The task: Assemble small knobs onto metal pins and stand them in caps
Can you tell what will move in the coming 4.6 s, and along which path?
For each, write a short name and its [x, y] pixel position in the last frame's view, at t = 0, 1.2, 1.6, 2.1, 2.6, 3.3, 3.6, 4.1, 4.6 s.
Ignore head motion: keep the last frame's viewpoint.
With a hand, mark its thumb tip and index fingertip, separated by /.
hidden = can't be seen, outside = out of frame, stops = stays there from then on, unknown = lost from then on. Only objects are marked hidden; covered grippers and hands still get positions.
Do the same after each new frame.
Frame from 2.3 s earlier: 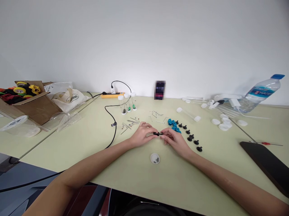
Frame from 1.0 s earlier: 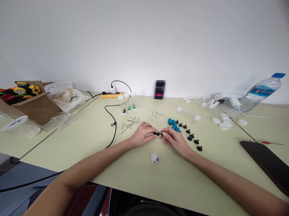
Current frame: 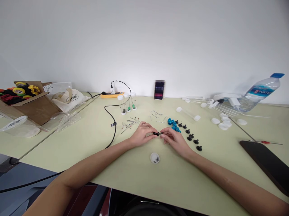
right hand: [163, 135]/[162, 134] [163, 136]/[161, 133] [163, 135]/[161, 135] [163, 134]/[161, 137] [165, 133]/[162, 136] [165, 132]/[162, 138] [165, 132]/[162, 136] [164, 132]/[163, 140] [163, 135]/[161, 136]

